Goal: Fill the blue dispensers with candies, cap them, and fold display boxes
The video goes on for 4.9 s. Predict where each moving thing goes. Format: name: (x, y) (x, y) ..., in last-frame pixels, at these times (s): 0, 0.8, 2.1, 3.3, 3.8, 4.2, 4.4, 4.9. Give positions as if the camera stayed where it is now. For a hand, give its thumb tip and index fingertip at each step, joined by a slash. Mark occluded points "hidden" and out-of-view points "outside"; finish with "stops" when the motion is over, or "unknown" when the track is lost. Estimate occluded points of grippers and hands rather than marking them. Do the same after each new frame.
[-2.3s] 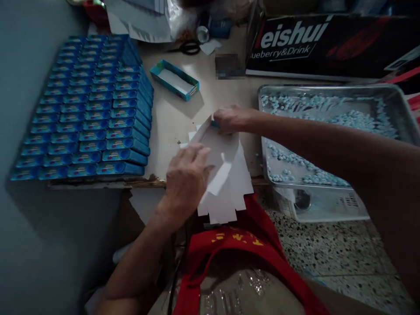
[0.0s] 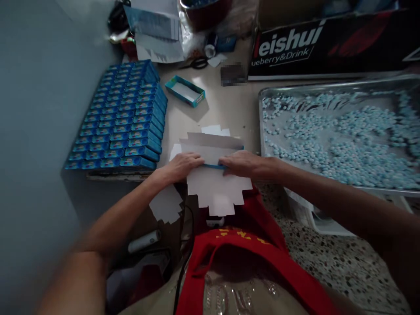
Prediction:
blue and white cardboard display box: (210, 153) (212, 153) (209, 178) (222, 186) (221, 187) (220, 185) (219, 188) (221, 190)
left hand: (196, 162)/(198, 166) (200, 161)/(199, 162) (215, 158)/(208, 147) (207, 164)/(208, 148) (209, 157)/(208, 151) (208, 158)/(204, 156) (207, 157)/(202, 154) (212, 162)/(209, 156)
right hand: (226, 174)/(221, 169) (219, 155)/(208, 153) (233, 175)/(231, 180) (232, 167)/(225, 150) (230, 167)/(219, 164) (229, 164)/(217, 160) (226, 164)/(214, 154) (226, 166)/(217, 152)

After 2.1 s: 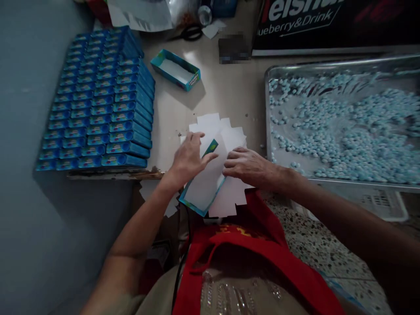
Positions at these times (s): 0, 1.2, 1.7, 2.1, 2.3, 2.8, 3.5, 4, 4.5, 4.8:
blue and white cardboard display box: (207, 177) (223, 178) (222, 178) (223, 177) (222, 181) (223, 182) (222, 177) (218, 183) (218, 189) (216, 187)
left hand: (212, 154)/(204, 142) (204, 161)/(204, 142) (206, 154)/(204, 145) (204, 154)/(200, 152) (203, 153)/(197, 149) (209, 159)/(205, 152) (208, 156)/(208, 155) (204, 164)/(193, 148) (205, 175)/(215, 163) (211, 164)/(216, 158)
right hand: (233, 172)/(230, 178) (232, 164)/(224, 145) (229, 163)/(217, 160) (228, 161)/(214, 156) (225, 160)/(210, 148) (224, 163)/(215, 146) (227, 155)/(221, 153) (225, 160)/(219, 151) (230, 168)/(221, 159) (224, 158)/(221, 150)

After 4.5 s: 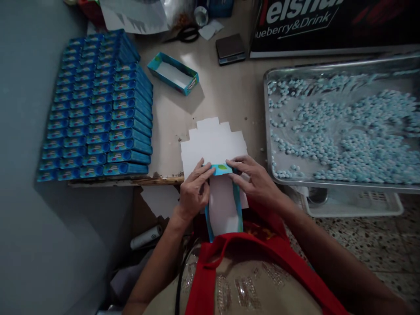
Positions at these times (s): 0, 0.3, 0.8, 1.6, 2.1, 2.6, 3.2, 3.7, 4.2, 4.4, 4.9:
blue and white cardboard display box: (223, 201) (220, 199) (221, 199) (203, 190) (199, 191) (227, 52) (187, 40) stops
blue and white cardboard display box: (214, 146) (214, 146) (214, 146) (214, 146) (214, 146) (214, 146) (206, 170) (212, 202) (207, 217) (203, 208) (210, 193)
left hand: (207, 181)/(218, 170) (213, 171)/(218, 164) (211, 165)/(209, 167) (198, 174)/(199, 168) (202, 167)/(203, 166) (183, 99)/(181, 84) (201, 146)/(195, 124) (193, 138)/(191, 132) (179, 141)/(176, 140) (176, 157)/(186, 147) (202, 148)/(201, 143)
right hand: (232, 173)/(222, 165) (226, 164)/(222, 155) (219, 166)/(221, 165) unknown

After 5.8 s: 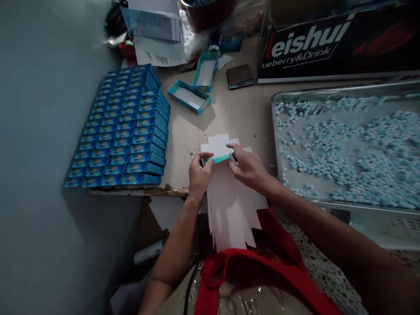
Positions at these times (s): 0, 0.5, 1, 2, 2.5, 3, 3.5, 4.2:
blue and white cardboard display box: (230, 201) (226, 196) (218, 170) (216, 168) (234, 158) (228, 153) (217, 156) (220, 160)
left hand: (211, 160)/(211, 156) (210, 164)/(210, 166) (224, 173)/(220, 164) (222, 195)/(218, 187) (225, 190)/(220, 188) (217, 187)/(218, 181) (194, 164)/(200, 159) (230, 179)/(227, 178)

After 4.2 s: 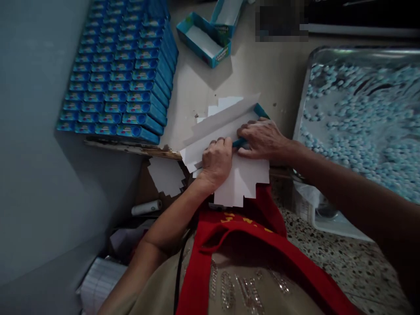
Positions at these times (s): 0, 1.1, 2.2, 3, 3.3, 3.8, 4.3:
blue and white cardboard display box: (223, 131) (227, 120) (224, 136) (219, 158) (214, 162) (230, 173) (231, 174)
left hand: (232, 147)/(228, 146) (222, 130)/(221, 120) (213, 145)/(209, 142) (225, 184)/(215, 174) (222, 134)/(226, 122) (212, 148)/(212, 130) (217, 138)/(218, 136)
right hand: (238, 149)/(246, 143) (256, 120)/(234, 111) (222, 152)/(221, 146) (235, 160)/(234, 166) (229, 167)/(235, 166) (244, 150)/(244, 132) (243, 152)/(236, 143)

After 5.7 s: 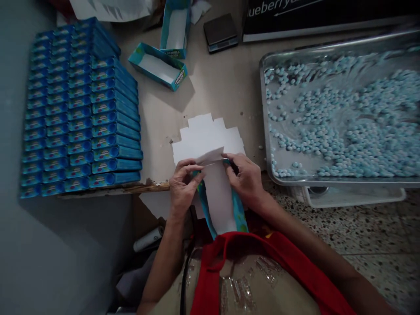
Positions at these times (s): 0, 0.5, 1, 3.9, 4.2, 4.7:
blue and white cardboard display box: (220, 196) (222, 198) (225, 198) (178, 32) (169, 8) (169, 8)
flat white cardboard box blank: (206, 138) (206, 138) (206, 138) (206, 138) (210, 176) (214, 189)
left hand: (205, 173)/(201, 171) (193, 164)/(204, 166) (208, 173)/(212, 156) (175, 133)/(165, 122) (201, 144)/(193, 116) (188, 124)/(180, 125)
right hand: (228, 165)/(221, 158) (228, 159)/(225, 167) (226, 165)/(220, 154) (206, 30)/(209, 29) (216, 137)/(212, 115) (222, 136)/(221, 122)

